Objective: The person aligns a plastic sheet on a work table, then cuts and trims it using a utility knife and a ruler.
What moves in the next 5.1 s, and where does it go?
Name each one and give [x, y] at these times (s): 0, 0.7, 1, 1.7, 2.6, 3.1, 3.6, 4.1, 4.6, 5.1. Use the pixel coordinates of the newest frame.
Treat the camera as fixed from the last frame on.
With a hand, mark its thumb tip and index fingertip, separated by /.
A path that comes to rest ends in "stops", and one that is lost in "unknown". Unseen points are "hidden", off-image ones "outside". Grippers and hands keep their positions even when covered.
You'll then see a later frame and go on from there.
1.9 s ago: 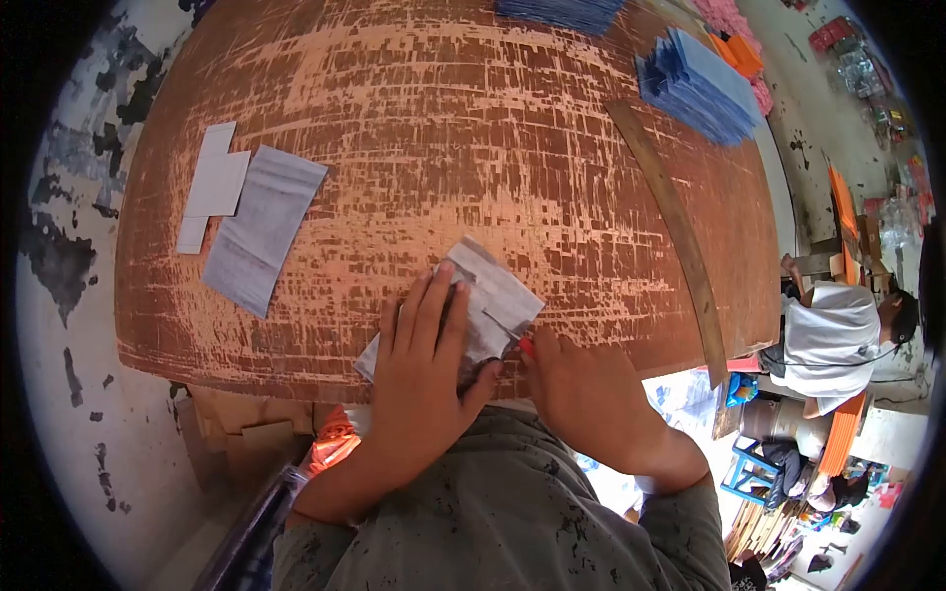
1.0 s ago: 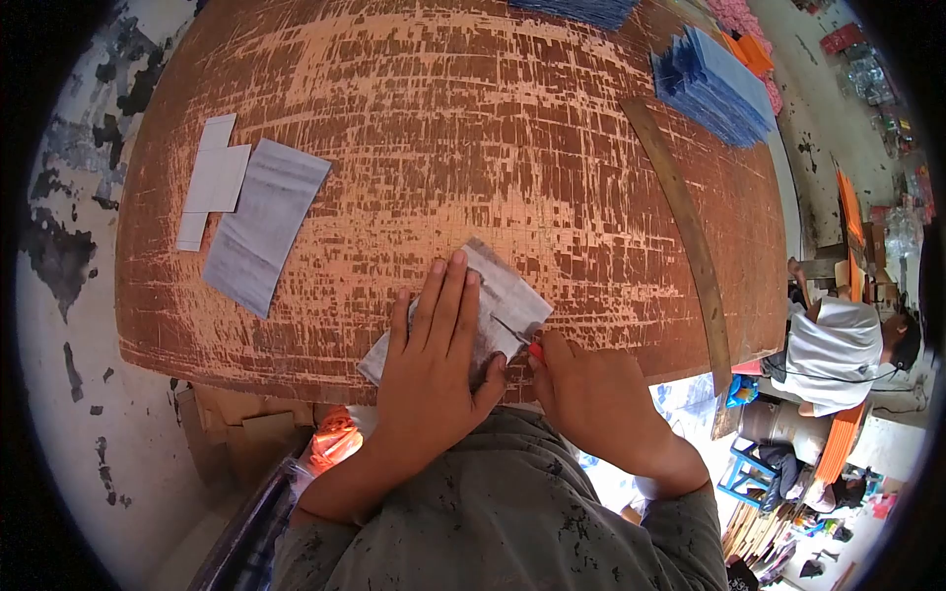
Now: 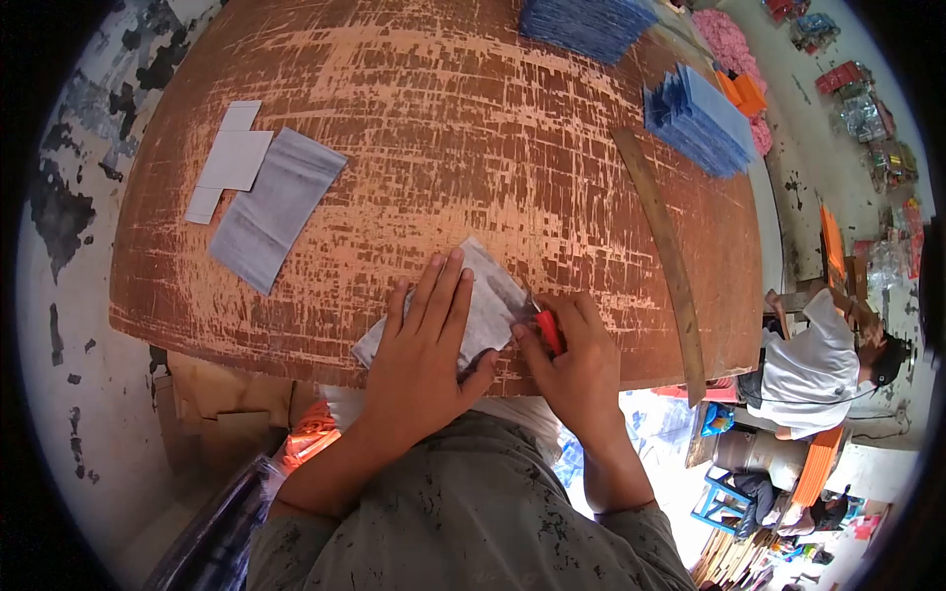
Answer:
red utility knife: [548, 328] [563, 310] [557, 314] [556, 317] [524, 346] stops
right hand: [523, 330]/[540, 297] [533, 318]/[548, 305] [534, 319]/[549, 302] [532, 321]/[546, 296] [518, 354]/[536, 352] [516, 353]/[535, 351] [515, 357]/[534, 339] [515, 356]/[534, 340] [515, 352]/[535, 349] [521, 359]/[537, 355]

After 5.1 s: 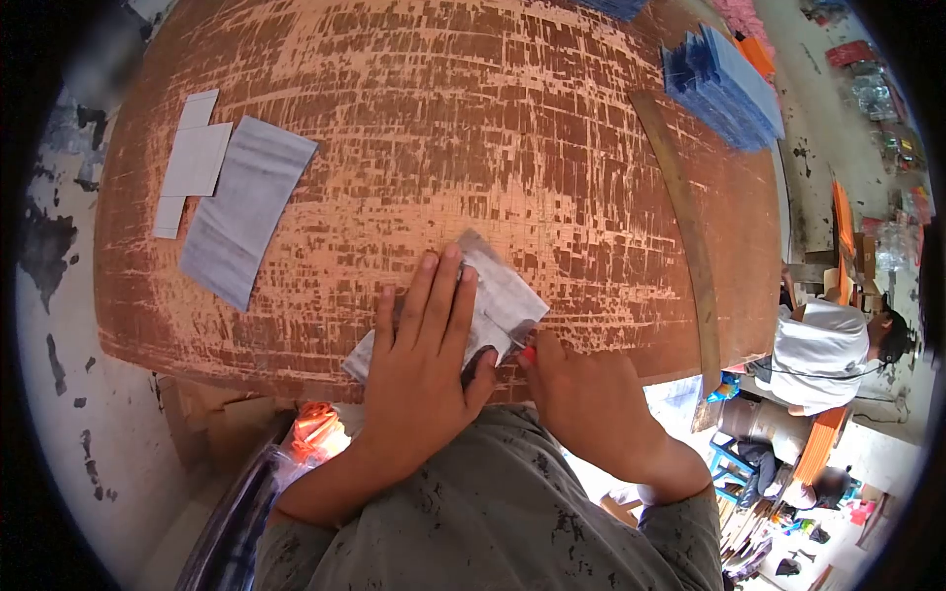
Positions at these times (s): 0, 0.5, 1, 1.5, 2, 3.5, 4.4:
red utility knife: [528, 356] [537, 363] [549, 374] [559, 380] [535, 354] [527, 348] [609, 375]
right hand: [531, 367]/[548, 361] [537, 371]/[563, 379] [548, 385]/[570, 388] [556, 388]/[578, 390] [530, 364]/[550, 362] [531, 361]/[548, 357] [591, 390]/[611, 384]

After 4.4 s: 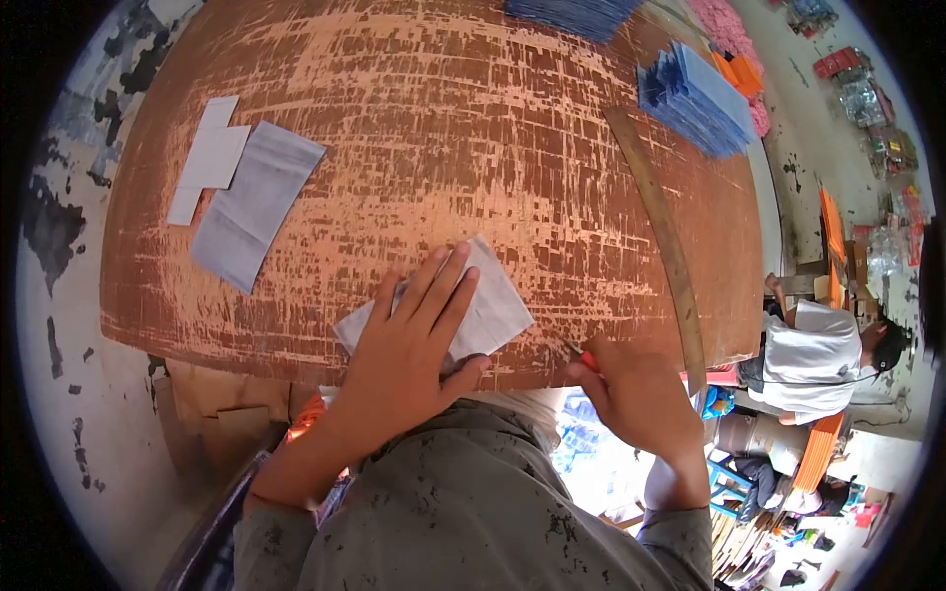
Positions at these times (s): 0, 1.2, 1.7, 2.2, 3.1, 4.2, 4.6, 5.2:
red utility knife: [587, 359] [526, 329] [523, 328] [515, 330] [518, 331] [546, 330] stops
right hand: [570, 372]/[590, 369] [528, 338]/[546, 324] [527, 335]/[543, 322] [542, 339]/[541, 321] [545, 340]/[545, 326] [565, 344]/[566, 325] [569, 344]/[576, 325] [555, 342]/[568, 326]

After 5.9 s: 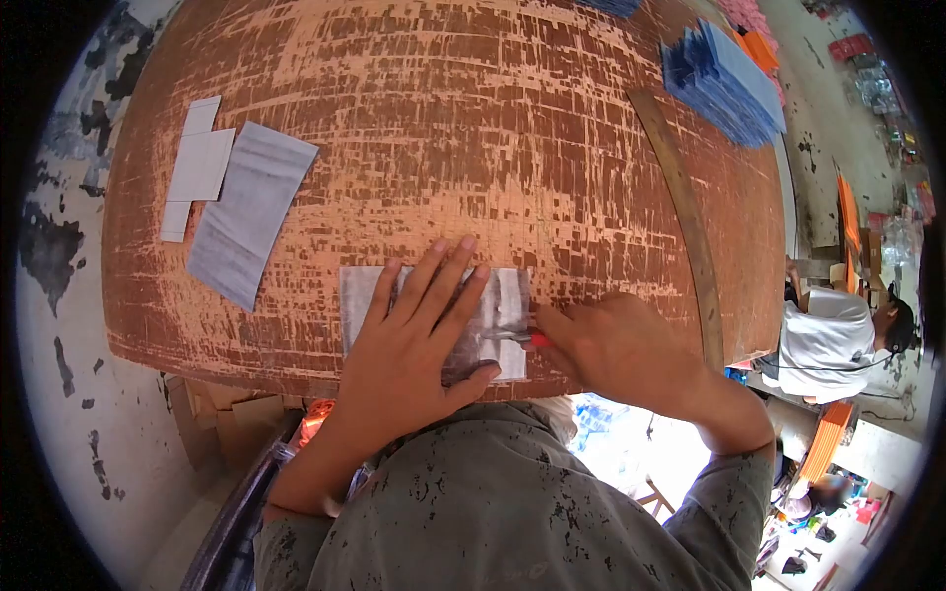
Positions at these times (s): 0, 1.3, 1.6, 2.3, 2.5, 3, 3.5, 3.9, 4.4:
translucent plastic sheet: hidden [438, 321] [437, 324] [442, 329] [442, 327] [448, 339] [460, 348] stops
red utility knife: [537, 340] [570, 337] [602, 333] [541, 368] [539, 366] [539, 356] [534, 359] [533, 359] [547, 354]
right hand: [545, 348]/[562, 329] [583, 346]/[596, 332] [594, 350]/[619, 333] [515, 386]/[540, 337] [514, 385]/[537, 342] [517, 379]/[540, 345] [517, 383]/[543, 353] [516, 382]/[538, 344] [519, 384]/[543, 334]

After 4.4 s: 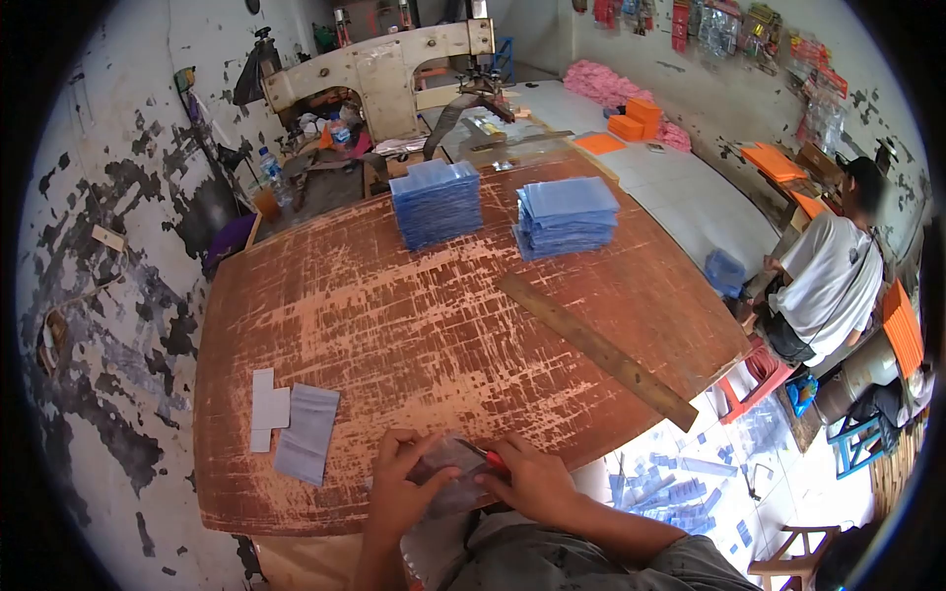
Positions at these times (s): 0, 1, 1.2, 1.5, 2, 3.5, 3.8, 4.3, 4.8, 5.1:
translucent plastic sheet: [435, 471] [435, 472] [435, 480] [415, 490] [419, 481] [408, 464] stops
red utility knife: [492, 460] [501, 454] [505, 461] [662, 387] [765, 404] [496, 475] [494, 475] [482, 475] stops
small plastic offcut: hidden hidden [479, 473] [614, 398] hidden hidden hidden hidden hidden hidden
left hand: [458, 476]/[437, 436] [450, 464]/[425, 436] [443, 467]/[417, 442] [412, 455]/[389, 437] [407, 449]/[398, 431] [442, 492]/[450, 461] stops
right hand: [480, 481]/[487, 449] [478, 474]/[483, 436] [489, 468]/[491, 438] [629, 389]/[635, 384] [752, 412]/[766, 400] [499, 480]/[513, 470] [498, 481]/[510, 470] [482, 482]/[499, 472] [481, 480]/[497, 471] [496, 479]/[497, 469]

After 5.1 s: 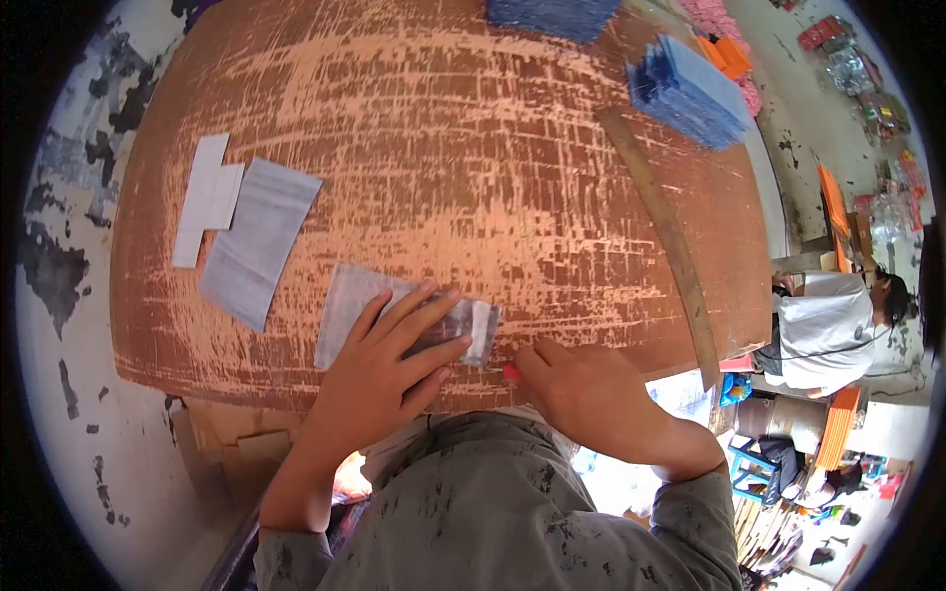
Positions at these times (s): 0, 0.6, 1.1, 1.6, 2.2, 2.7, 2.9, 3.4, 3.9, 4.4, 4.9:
translucent plastic sheet: [404, 328] [405, 329] [406, 329] [406, 329] [401, 325] [399, 323] [399, 322] [412, 333] [431, 367] [455, 415] [456, 411]
red utility knife: [510, 372] [511, 374] [513, 373] [516, 376] [532, 366] [514, 375] [513, 374] [571, 357] [545, 356] [576, 355] [572, 358]
left hand: [444, 376]/[466, 342] [441, 375]/[464, 344] [444, 373]/[465, 344] [443, 374]/[463, 344] [439, 372]/[462, 337] [433, 371]/[457, 338] [435, 373]/[456, 333] [424, 375]/[430, 301] [436, 368]/[422, 323] [446, 377]/[441, 336] [446, 380]/[441, 339]
right hand: [532, 384]/[537, 371] [520, 384]/[540, 372] [531, 387]/[536, 366] [534, 388]/[536, 366] [532, 381]/[548, 366] [516, 388]/[540, 378] [513, 387]/[539, 379] [547, 372]/[559, 343] [516, 386]/[522, 350] [515, 398]/[522, 357] [517, 386]/[518, 362]

